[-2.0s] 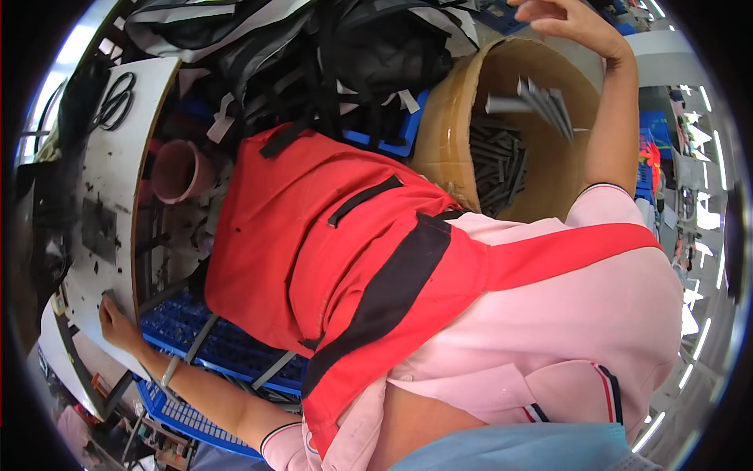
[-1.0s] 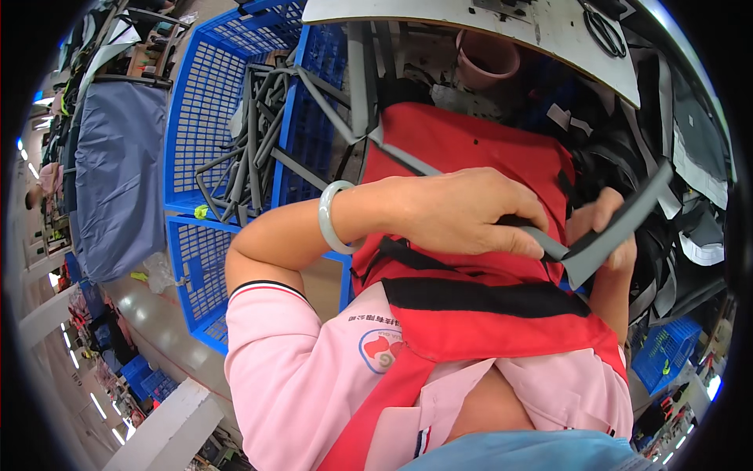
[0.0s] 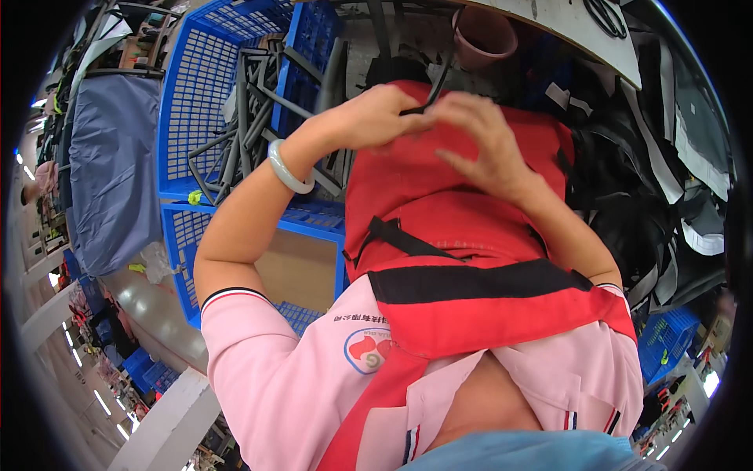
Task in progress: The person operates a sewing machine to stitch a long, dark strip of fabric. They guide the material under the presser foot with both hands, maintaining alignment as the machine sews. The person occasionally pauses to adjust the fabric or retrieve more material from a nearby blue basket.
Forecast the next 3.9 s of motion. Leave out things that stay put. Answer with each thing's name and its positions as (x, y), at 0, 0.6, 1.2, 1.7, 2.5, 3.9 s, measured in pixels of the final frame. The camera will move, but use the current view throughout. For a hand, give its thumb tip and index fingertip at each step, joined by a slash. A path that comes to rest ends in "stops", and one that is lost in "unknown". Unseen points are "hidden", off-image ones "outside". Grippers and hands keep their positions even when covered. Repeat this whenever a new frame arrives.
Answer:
long chain of grey fabric strips: (424, 106) (500, 60) outside outside (378, 105) (459, 25)
thick bunch of cut grey strips: hidden hidden hidden hidden (520, 77) (581, 61)
left hand: (427, 128)/(405, 133) (494, 57)/(475, 56) outside outside (381, 97)/(380, 92) (480, 8)/(474, 34)
right hand: (445, 155)/(435, 123) (525, 83)/(531, 53) outside outside (488, 78)/(491, 52) (538, 56)/(541, 26)

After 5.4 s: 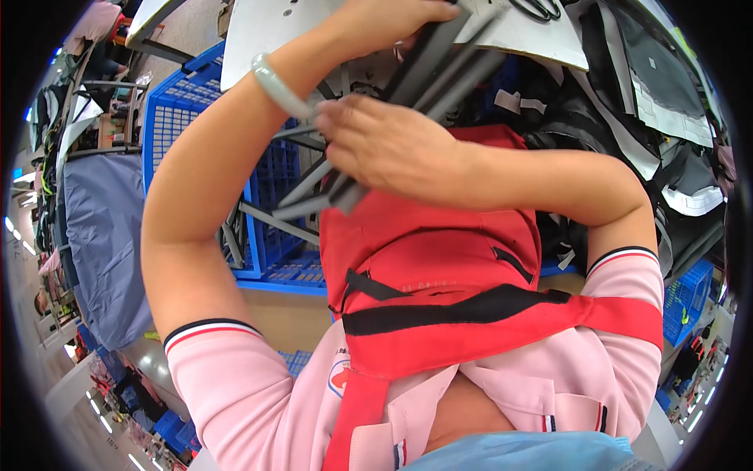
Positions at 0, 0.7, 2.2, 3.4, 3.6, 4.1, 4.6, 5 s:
long chain of grey fabric strips: (426, 53) (404, 20) (368, 96) outside outside (377, 75) outside outside
thick bunch of cut grey strips: (424, 124) (529, 15) (491, 56) outside outside (514, 32) (539, 5) outside
left hand: (453, 6)/(443, 19) (381, 13)/(382, 17) (425, 44)/(427, 56) outside outside (382, 67)/(379, 75) outside outside
right hand: (353, 158)/(343, 145) (476, 25)/outside (448, 82)/(427, 60) outside outside (488, 49)/(476, 27) (503, 1)/outside outside

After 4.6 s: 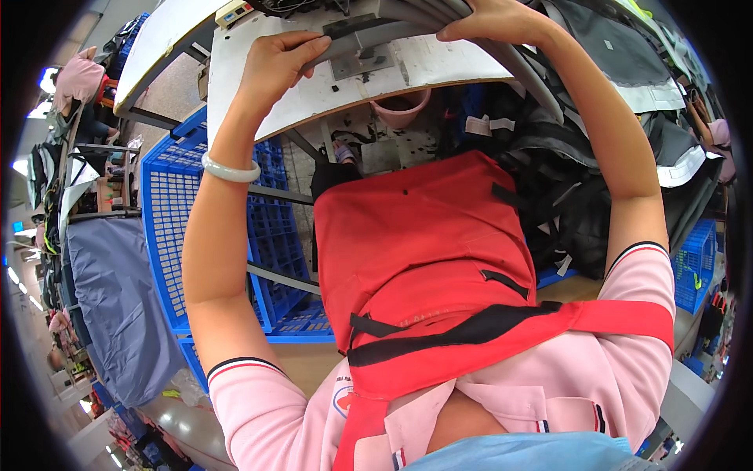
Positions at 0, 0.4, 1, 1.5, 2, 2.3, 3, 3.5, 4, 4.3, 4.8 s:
long chain of grey fabric strips: (347, 41) (338, 24) (410, 87) (354, 60) (350, 28) (345, 16) (288, 286) (373, 63) (356, 26) (346, 18) (243, 180)
thick bunch of cut grey strips: (482, 29) (483, 22) (446, 106) (513, 37) (500, 28) (503, 26) (494, 103) (512, 40) (501, 28) (501, 26) (672, 281)
left hand: (330, 42)/(326, 43) (319, 25)/(322, 28) (410, 62)/(406, 66) (343, 50)/(345, 55) (335, 28)/(331, 30) (330, 13)/(330, 17) (405, 64)/(410, 69) (356, 65)/(353, 58) (334, 29)/(334, 29) (327, 17)/(331, 18) (263, 78)/(260, 75)
right hand: (446, 37)/(444, 6) (438, 18)/outside (393, 150)/(374, 142) (499, 56)/(489, 31) (477, 33)/(471, 18) (474, 18)/(470, 5) (439, 142)/(422, 132) (496, 53)/(496, 46) (473, 17)/(468, 11) (469, 9)/(464, 4) (656, 299)/(663, 257)

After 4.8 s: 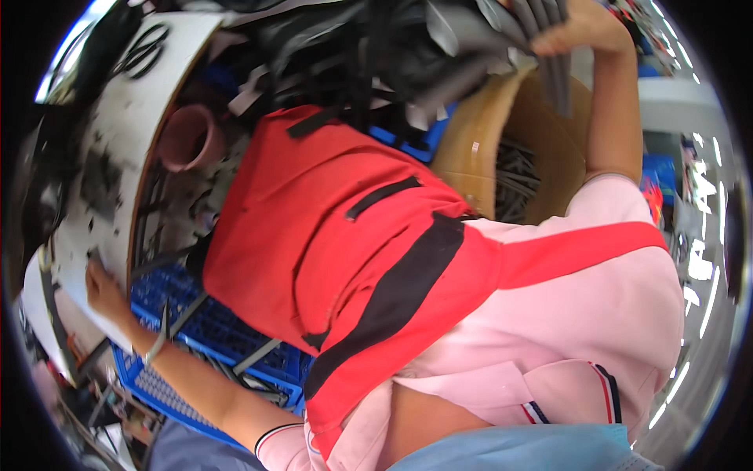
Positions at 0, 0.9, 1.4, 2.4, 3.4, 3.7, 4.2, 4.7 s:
long chain of grey fabric strips: (159, 330) (241, 192) (212, 254) (82, 185) (136, 233) (96, 218) (77, 196) (85, 261)
small bunch of cut grey strips: hidden hidden hidden hidden (132, 122) (114, 97) (105, 87) (189, 28)
left hand: (94, 262)/(94, 259) (230, 261)/(227, 253) (200, 246)/(208, 257) (74, 201)/(79, 197) (131, 243)/(142, 239) (84, 223)/(91, 217) (70, 205)/(76, 197) (65, 237)/(70, 231)
right hand: (540, 57)/(502, 11) (237, 169)/(227, 178) (234, 257)/(167, 237) (101, 157)/(85, 149) (126, 194)/(115, 183) (115, 158)/(100, 127) (98, 153)/(79, 116) (100, 77)/(89, 55)

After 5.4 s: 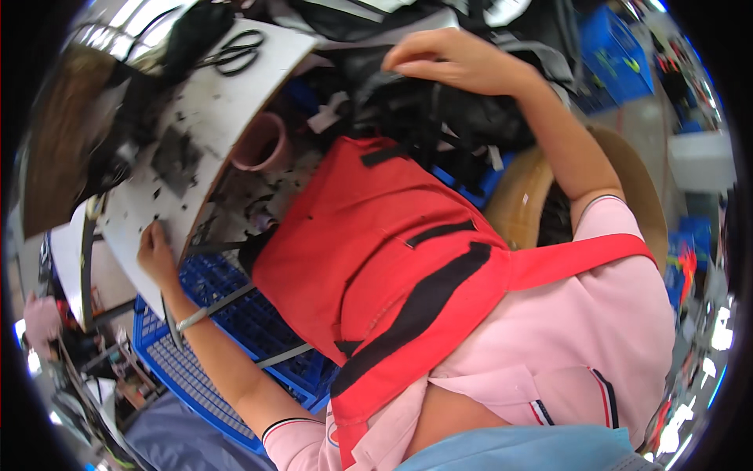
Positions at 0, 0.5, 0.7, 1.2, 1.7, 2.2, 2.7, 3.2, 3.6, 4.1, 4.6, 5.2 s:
black-handled scissors: (231, 55) (235, 68) (229, 141) (224, 224) (214, 80) (186, 118) stops
long chain of grey fabric strips: (172, 324) (175, 316) (176, 227) (194, 215) (142, 180) (185, 182) (250, 227) (210, 195) (163, 156) (149, 152) (205, 172) (160, 165)
bunch of cut grey strips: hidden hidden hidden hidden hidden hidden hidden hidden hidden hidden (257, 147) (211, 78)
left hand: (155, 224)/(155, 223) (160, 223)/(161, 221) (168, 220)/(170, 216) (194, 212)/(195, 204) (133, 178)/(130, 175) (179, 178)/(180, 170) (247, 249)/(250, 257) (192, 216)/(197, 212) (149, 176)/(152, 174) (133, 168)/(139, 163) (194, 150)/(199, 142) (151, 181)/(151, 177)
right hand: (405, 73)/(392, 66) (265, 63)/(265, 55) (253, 161)/(254, 146) (259, 230)/(256, 206) (240, 68)/(234, 57) (240, 179)/(230, 165) (315, 184)/(333, 188) (241, 165)/(219, 154) (190, 132)/(175, 120) (172, 122)/(158, 105) (243, 218)/(236, 215) (191, 130)/(180, 109)

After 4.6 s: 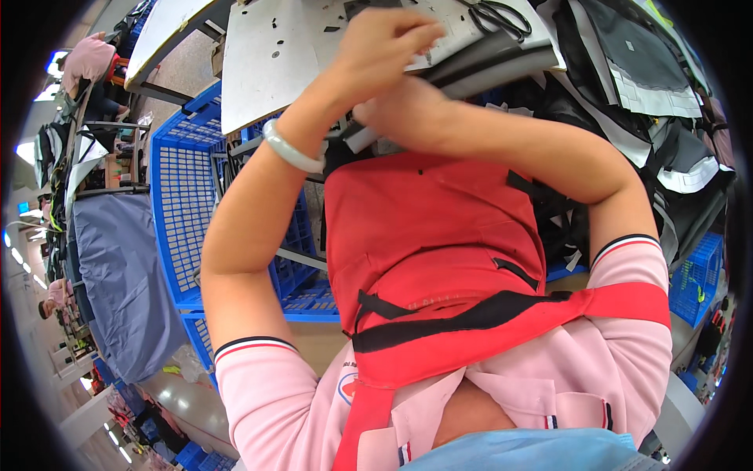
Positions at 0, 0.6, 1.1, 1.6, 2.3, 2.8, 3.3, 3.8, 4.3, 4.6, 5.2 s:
long chain of grey fabric strips: (418, 59) (379, 13) outside (434, 50) (377, 13) outside (326, 149) (377, 50) (385, 18) (379, 3) (341, 80)
bunch of cut grey strips: (459, 85) (495, 8) outside (448, 98) (497, 4) outside (458, 72) (497, 54) (508, 8) (514, 2) (465, 81)
left hand: (436, 36)/(433, 34) (361, 14)/(354, 13) outside (448, 25)/(442, 24) (363, 10)/(360, 11) outside (406, 38)/(407, 43) (371, 36)/(372, 45) (371, 14)/(364, 18) (362, 0)/(360, 2) (375, 31)/(372, 31)
right hand: (391, 121)/(386, 113) (439, 20)/outside (434, 2)/outside (375, 120)/(364, 112) (454, 21)/outside outside (395, 92)/(387, 80) (481, 76)/(456, 24) (479, 31)/outside (476, 21)/outside (453, 90)/(427, 66)

